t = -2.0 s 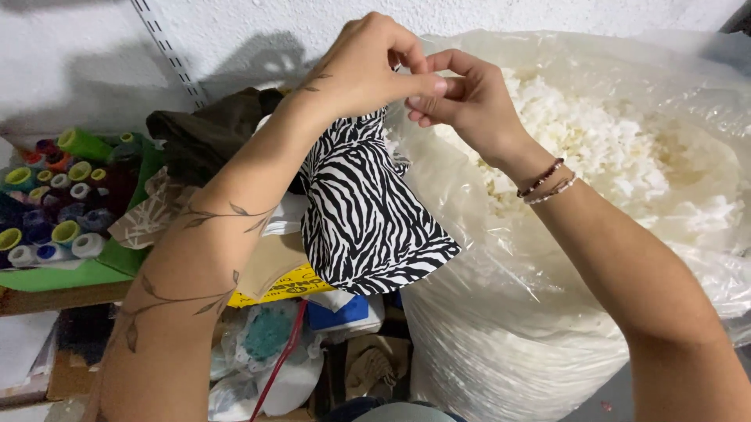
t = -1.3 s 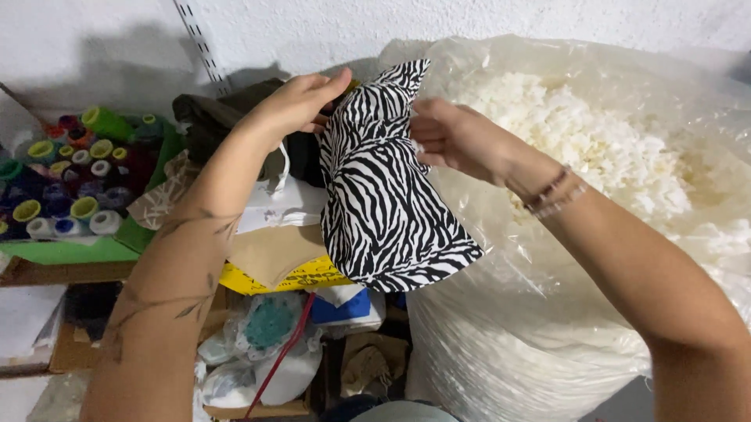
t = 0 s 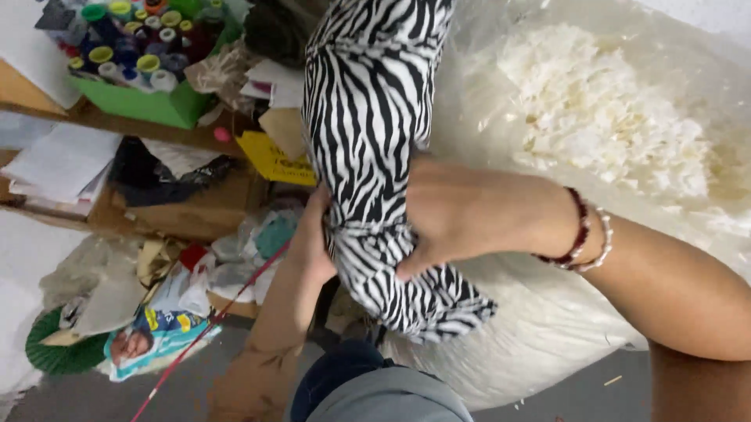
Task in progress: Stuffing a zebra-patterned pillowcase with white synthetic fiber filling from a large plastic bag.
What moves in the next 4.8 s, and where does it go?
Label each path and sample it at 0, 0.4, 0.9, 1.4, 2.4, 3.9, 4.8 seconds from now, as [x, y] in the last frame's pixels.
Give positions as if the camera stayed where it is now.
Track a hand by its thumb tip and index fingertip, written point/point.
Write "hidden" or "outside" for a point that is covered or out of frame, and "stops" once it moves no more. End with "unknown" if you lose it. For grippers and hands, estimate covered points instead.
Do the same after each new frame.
zebra-patterned pillowcase: [370, 176] [454, 289] [486, 360] [483, 348] [482, 390] [483, 395] [484, 350]
left hand: [323, 178]/[349, 166] [445, 244]/[446, 238] [476, 308]/[470, 334] [430, 359]/[441, 358] [448, 346]/[455, 355] [443, 371]/[450, 366] [418, 337]/[433, 331]
right hand: [399, 291]/[341, 219] outside/[444, 377] outside outside/[464, 370] outside outside outside

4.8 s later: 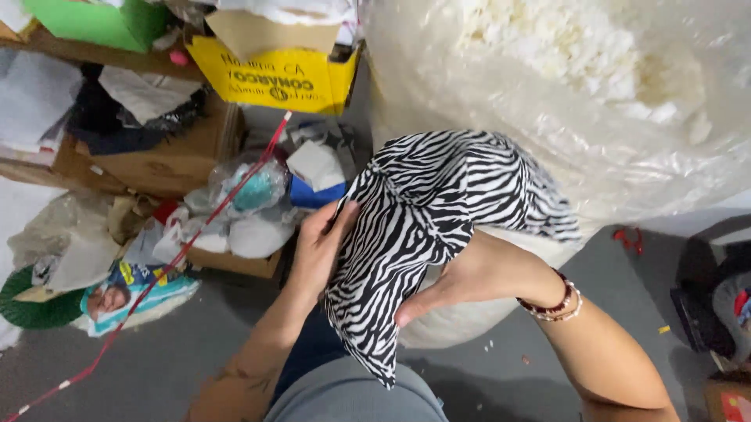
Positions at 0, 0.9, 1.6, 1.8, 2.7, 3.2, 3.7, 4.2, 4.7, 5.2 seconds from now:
zebra-patterned pillowcase: [417, 223] outside outside stops
clump of white fiber filling: hidden hidden hidden hidden outside [624, 2] outside outside outside [543, 4]
left hand: [352, 202]/[369, 203] outside outside [378, 24]/[376, 24] [478, 44]/[479, 48] outside outside outside outside outside
right hand: [390, 318]/[372, 248] outside outside [475, 10]/outside outside outside outside/[598, 8] [581, 26]/outside outside outside

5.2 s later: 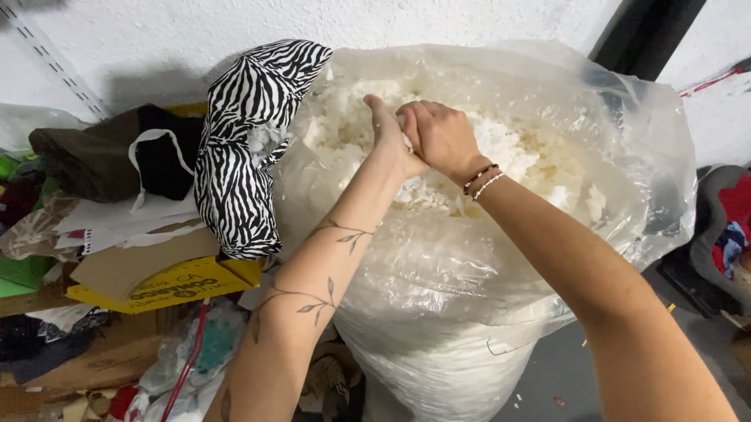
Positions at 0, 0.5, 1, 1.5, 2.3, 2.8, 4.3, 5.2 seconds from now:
zebra-patterned pillowcase: [241, 143] [241, 143] [241, 143] [241, 143] [241, 143] [255, 157] [195, 173] [235, 148]
clump of white fiber filling: [405, 138] [398, 122] [391, 133] [383, 141] [401, 117] [322, 129] hidden hidden
left hand: [364, 88]/[411, 113] [379, 67]/[399, 105] [394, 96]/[411, 109] [336, 89]/[391, 109] [373, 72]/[378, 76] [263, 116]/[234, 118] [185, 75]/[194, 104] [195, 66]/[202, 66]
right hand: [404, 113]/[405, 116] [408, 116]/[407, 78] [392, 142]/[385, 101] [404, 159]/[371, 110] [413, 128]/[389, 119] [333, 137]/[305, 127] [191, 179]/[202, 178] [273, 127]/[262, 117]

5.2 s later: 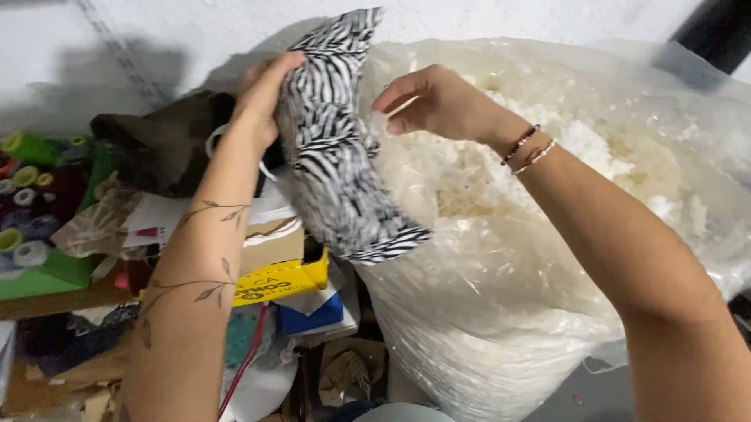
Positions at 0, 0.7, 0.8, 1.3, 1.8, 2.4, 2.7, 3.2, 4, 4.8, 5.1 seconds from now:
clump of white fiber filling: hidden hidden hidden [556, 118] [507, 118] [497, 127] [512, 119] [512, 128] [512, 141] [510, 131] [475, 104]
left hand: [303, 57]/[301, 57] [452, 84]/[430, 23] [483, 107]/[470, 51] [584, 92]/[555, 67] [485, 69]/[485, 113] [495, 112]/[482, 116] [492, 76]/[533, 102] [501, 106]/[511, 111] [485, 93]/[538, 106] [560, 58]/[514, 40] [470, 61]/[464, 50]
right hand: [390, 129]/[378, 117] [415, 199]/[412, 189] [427, 200]/[427, 190] [523, 134]/[509, 107] [556, 114]/[548, 110] [519, 147]/[505, 103] [542, 108]/[515, 91] [561, 85]/[554, 43] [516, 155]/[512, 115] [520, 133]/[512, 141] [471, 106]/[471, 109]

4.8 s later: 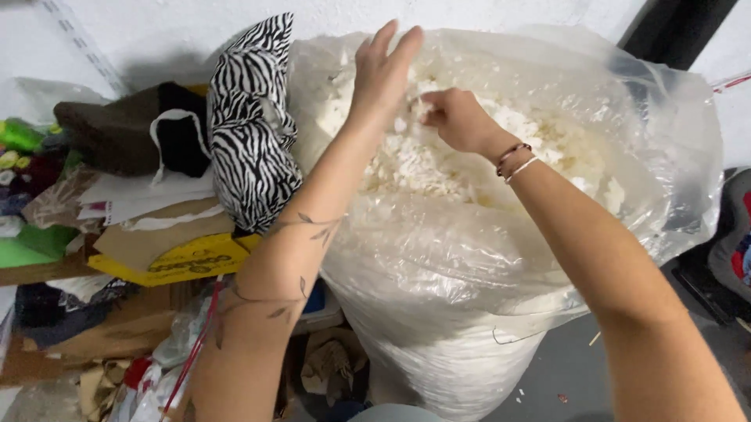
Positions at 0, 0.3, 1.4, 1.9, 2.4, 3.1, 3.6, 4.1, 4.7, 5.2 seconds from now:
zebra-patterned pillowcase: [246, 127] [246, 127] [215, 151] [302, 224] outside outside outside outside outside outside
clump of white fiber filling: [417, 114] [380, 89] hidden hidden hidden hidden hidden hidden hidden hidden
left hand: [416, 39]/[397, 26] [361, 47]/[360, 37] [175, 94]/[163, 73] [246, 211]/[274, 218] [514, 421]/outside outside outside outside outside outside
right hand: [426, 116]/[418, 123] [376, 91]/[376, 93] [243, 150]/[244, 141] [325, 274]/[306, 248] outside outside outside outside outside outside

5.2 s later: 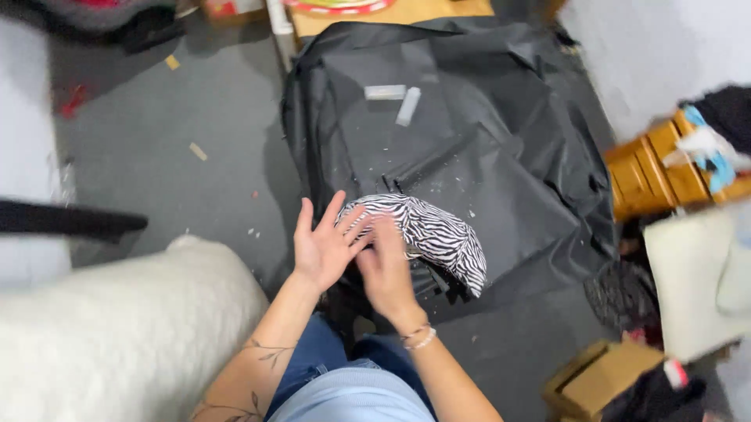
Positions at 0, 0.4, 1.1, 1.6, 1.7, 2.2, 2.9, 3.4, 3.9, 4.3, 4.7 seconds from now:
large clear plastic bag of filling: [117, 340] [117, 340] [117, 340] outside outside outside outside outside outside outside outside
left hand: [304, 200]/[343, 196] [172, 381]/[161, 345] unknown
right hand: [358, 258]/[369, 225] [258, 285]/[237, 258] outside outside outside outside unknown

